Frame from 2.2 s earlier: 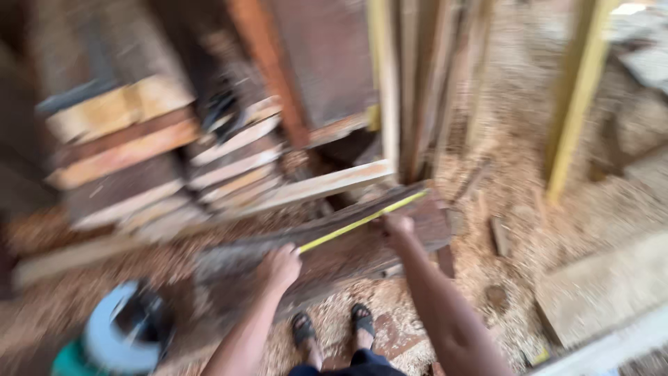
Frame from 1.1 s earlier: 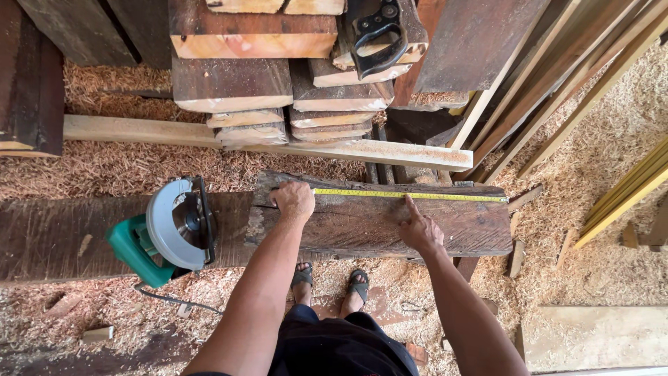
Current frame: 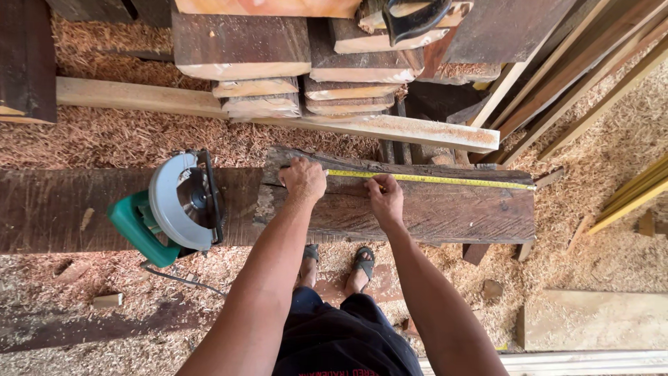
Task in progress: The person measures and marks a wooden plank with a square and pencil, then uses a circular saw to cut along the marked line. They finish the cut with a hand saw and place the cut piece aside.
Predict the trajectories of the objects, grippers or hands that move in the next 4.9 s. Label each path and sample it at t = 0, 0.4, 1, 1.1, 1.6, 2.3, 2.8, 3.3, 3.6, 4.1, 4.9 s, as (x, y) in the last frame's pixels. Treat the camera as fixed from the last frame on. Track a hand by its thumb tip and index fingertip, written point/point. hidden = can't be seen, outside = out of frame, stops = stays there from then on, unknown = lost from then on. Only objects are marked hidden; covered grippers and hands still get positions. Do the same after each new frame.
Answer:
tape measure with yellow blade: (324, 173) (324, 172) (321, 177) (320, 184) (351, 216) (357, 169) outside outside stops
metal try square: outside outside outside outside outside outside outside outside outside (375, 96) (428, 208)
yellow pencil: (376, 185) (377, 179) hidden hidden hidden hidden (366, 163) (345, 108) (380, 143) hidden hidden
left hand: (328, 174)/(311, 176) (329, 173)/(311, 176) (318, 181)/(315, 178) (316, 187)/(313, 189) (359, 207)/(339, 226) (352, 132)/(339, 127) outside outside outside (320, 97)/(329, 100) (310, 185)/(262, 154)
right hand: (372, 178)/(370, 181) (371, 179)/(370, 181) (396, 190)/(391, 188) (409, 202)/(404, 199) (504, 188)/(496, 191) (367, 158)/(365, 157) (360, 140)/(354, 129) (336, 74)/(330, 52) (376, 111)/(372, 97) (425, 174)/(430, 161) (419, 230)/(417, 227)

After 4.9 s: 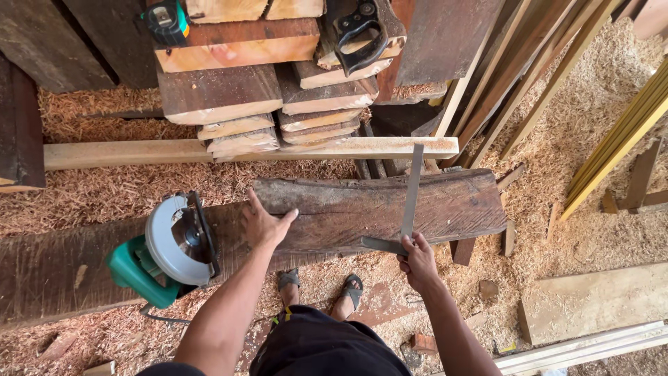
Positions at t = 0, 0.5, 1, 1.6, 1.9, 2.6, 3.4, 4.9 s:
metal try square: (408, 214) (374, 227) (354, 226) (359, 222) stops
short dark weathered plank: (378, 211) (394, 215) stops
left hand: (297, 211)/(248, 189) (328, 232)/(294, 200) (341, 283)/(352, 246) (342, 277)/(357, 242) (341, 277)/(357, 241) (338, 277)/(357, 241) stops
right hand: (404, 236)/(401, 234) (378, 254)/(376, 260) (359, 259)/(358, 261) (363, 255)/(363, 254) (362, 256)/(362, 255) (360, 256)/(359, 258) (360, 256)/(359, 258) (383, 245)/(384, 256)

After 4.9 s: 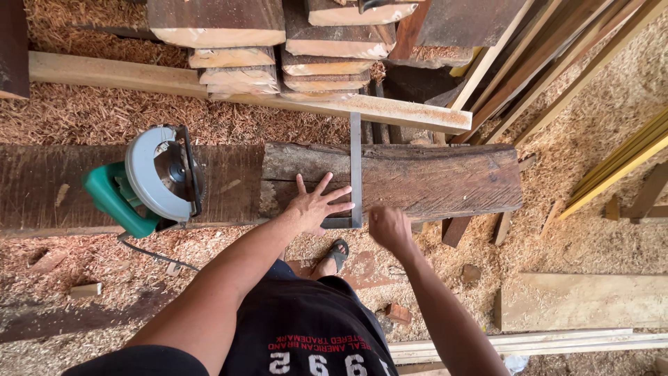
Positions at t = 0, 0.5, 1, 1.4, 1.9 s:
metal try square: (356, 186) (354, 185) (357, 185) (373, 179) outside
yellow pencil: hidden (381, 151) (414, 168) (441, 182) outside
left hand: (322, 240)/(350, 206) (320, 237)/(349, 206) (324, 235)/(350, 204) (346, 197)/(350, 190) outside
right hand: (375, 211)/(375, 223) (380, 151)/(376, 162) (384, 227)/(381, 226) (438, 186)/(437, 178) outside

